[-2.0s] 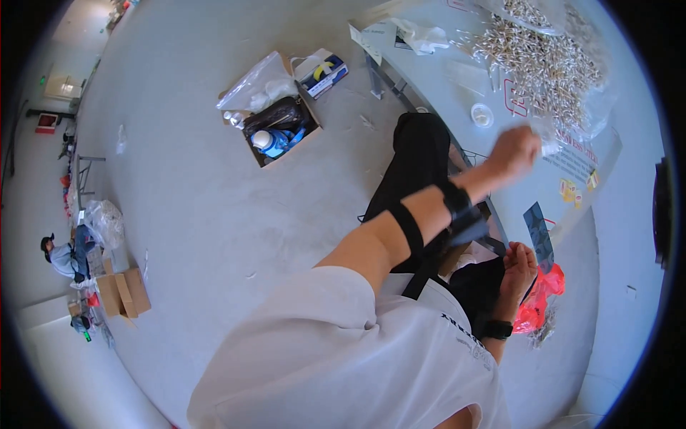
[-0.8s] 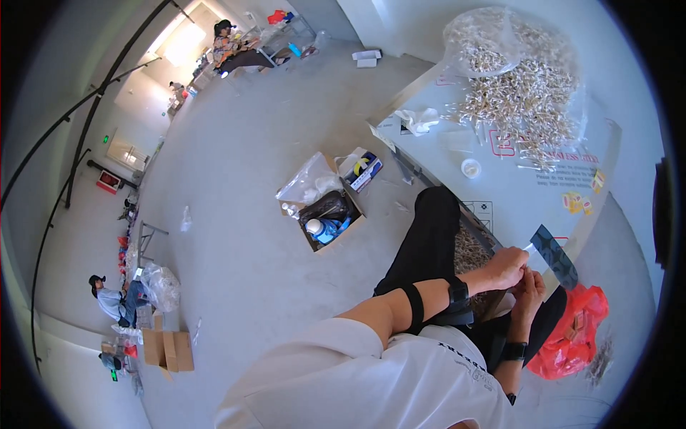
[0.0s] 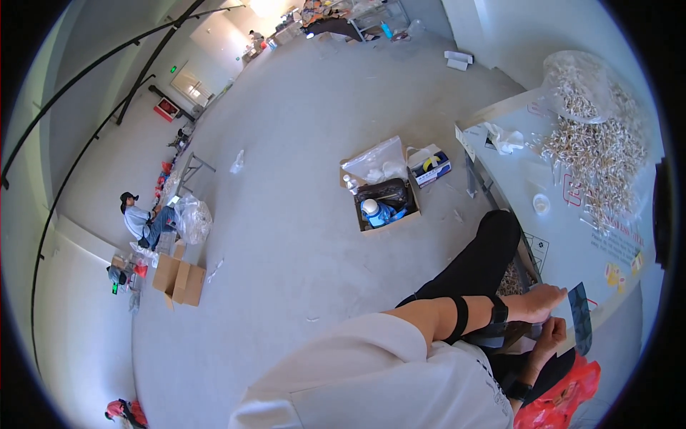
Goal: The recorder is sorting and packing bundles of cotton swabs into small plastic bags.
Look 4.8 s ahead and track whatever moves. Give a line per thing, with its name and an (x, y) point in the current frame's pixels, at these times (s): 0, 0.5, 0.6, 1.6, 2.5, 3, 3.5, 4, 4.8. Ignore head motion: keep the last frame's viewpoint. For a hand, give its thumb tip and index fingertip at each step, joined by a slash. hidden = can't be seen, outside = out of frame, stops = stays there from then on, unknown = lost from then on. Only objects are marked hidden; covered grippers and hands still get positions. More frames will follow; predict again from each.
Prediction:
small clear plastic bag: (561, 310) (561, 313) (560, 318) (590, 369) (588, 345) (585, 344) stops
left hand: (551, 310)/(559, 300) (564, 302)/(566, 301) (565, 306)/(566, 306) (591, 348)/(593, 353) (586, 327)/(585, 328) (583, 316)/(585, 316) (550, 284)/(557, 279) (576, 223)/(585, 216) (590, 214)/(590, 213)
right hand: (554, 317)/(549, 327) (559, 316)/(549, 319) (560, 320)/(550, 320) (577, 366)/(575, 364) (569, 334)/(567, 337) (564, 327)/(560, 336) (558, 343)/(555, 349) (565, 297)/(568, 300) (570, 297)/(573, 298)

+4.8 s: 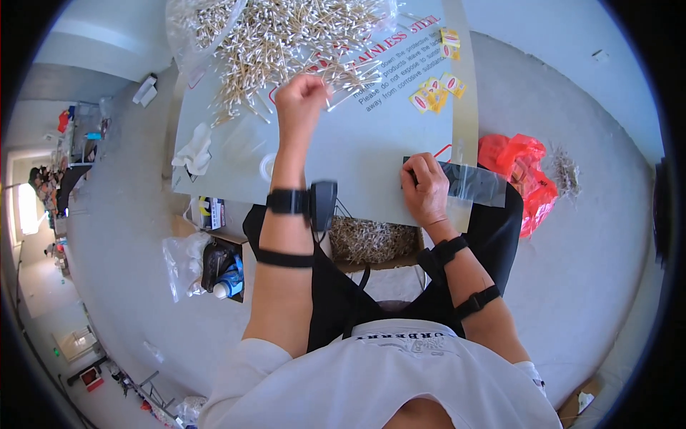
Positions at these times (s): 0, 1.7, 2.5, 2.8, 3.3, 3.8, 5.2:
bunch of cotton swabs: (334, 86) (382, 124) (376, 124) (377, 126) (411, 162) (392, 184) (393, 184)
left hand: (328, 87)/(327, 85) (337, 141)/(338, 124) (348, 146)/(345, 145) (353, 144)/(347, 140) (391, 164)/(392, 162) (340, 160)/(336, 150) (370, 150)/(371, 146)
right hand: (408, 171)/(412, 170) (401, 156)/(407, 147) (397, 161)/(397, 158) (396, 168)/(396, 165) (423, 171)/(425, 169) (409, 193)/(411, 180) (412, 191)/(414, 181)

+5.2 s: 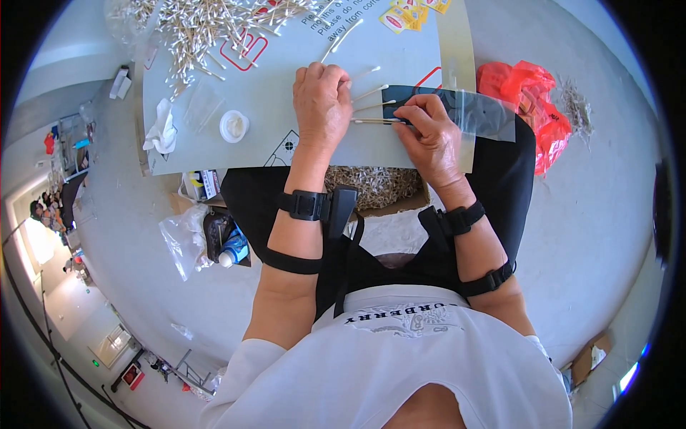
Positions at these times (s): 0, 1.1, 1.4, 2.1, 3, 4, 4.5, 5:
left hand: (345, 86)/(345, 81) (345, 99)/(354, 91) (345, 99)/(354, 91) (317, 85)/(315, 74) (341, 154)/(338, 151) (321, 33)/(314, 29) (336, 64)/(334, 45) (348, 72)/(347, 55)

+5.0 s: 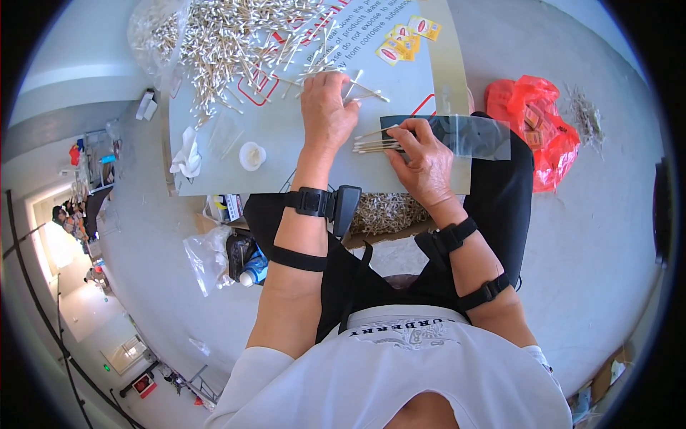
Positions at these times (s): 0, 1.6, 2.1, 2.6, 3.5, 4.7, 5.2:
left hand: (354, 104)/(351, 88) (348, 95)/(349, 89) (354, 120)/(351, 119) (327, 116)/(322, 113) (325, 95)/(314, 84) (336, 90)/(339, 85) (329, 91)/(324, 88)

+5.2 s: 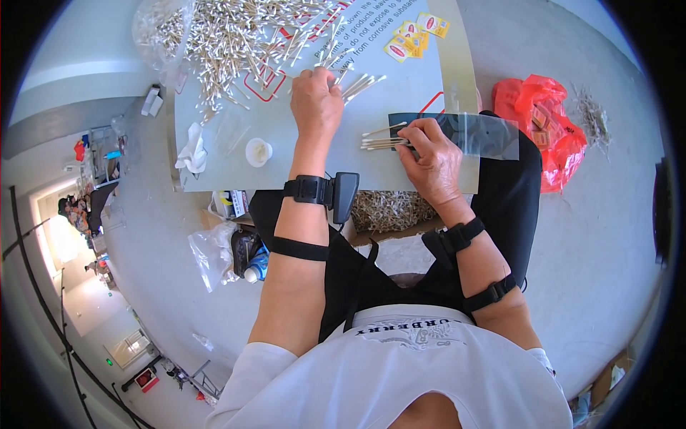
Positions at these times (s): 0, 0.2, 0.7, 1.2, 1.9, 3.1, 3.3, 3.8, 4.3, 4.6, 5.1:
left hand: (337, 87)/(332, 85) (325, 86)/(323, 82) (331, 78)/(327, 77) (362, 99)/(358, 95) (339, 95)/(338, 84) (312, 72)/(314, 65) (311, 69)/(314, 64) (344, 96)/(341, 90) (327, 97)/(332, 90) (340, 101)/(343, 88) (348, 98)/(353, 83)

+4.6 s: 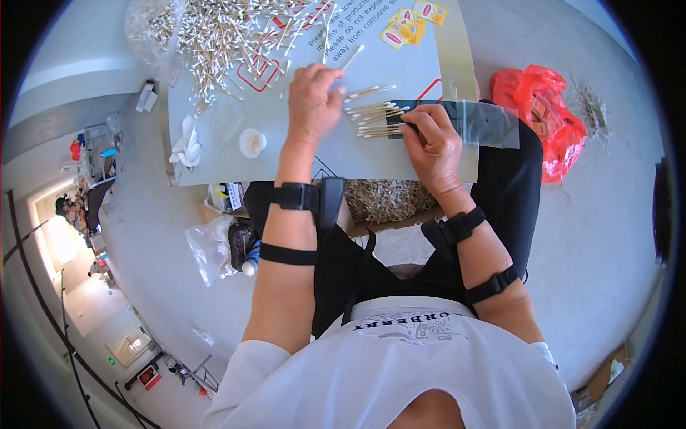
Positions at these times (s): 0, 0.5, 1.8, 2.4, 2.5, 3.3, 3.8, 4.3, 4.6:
bunch of cotton swabs: (377, 120) (381, 118) (399, 117) (398, 112) (398, 112) (397, 109) (390, 113) (398, 112) (405, 110)
left hand: (334, 89)/(337, 76) (342, 86)/(347, 71) (409, 133)/(383, 87) (414, 132)/(384, 83) (414, 133)/(384, 83) (414, 132)/(384, 84) (379, 109)/(353, 76) (381, 98)/(356, 67) (414, 142)/(392, 92)
right hand: (404, 130)/(405, 121) (417, 117)/(417, 106) (407, 97)/(407, 91) (408, 94)/(413, 91) (408, 96)/(412, 93) (408, 99)/(411, 98) (423, 84)/(418, 72) (434, 84)/(431, 70) (423, 121)/(424, 115)

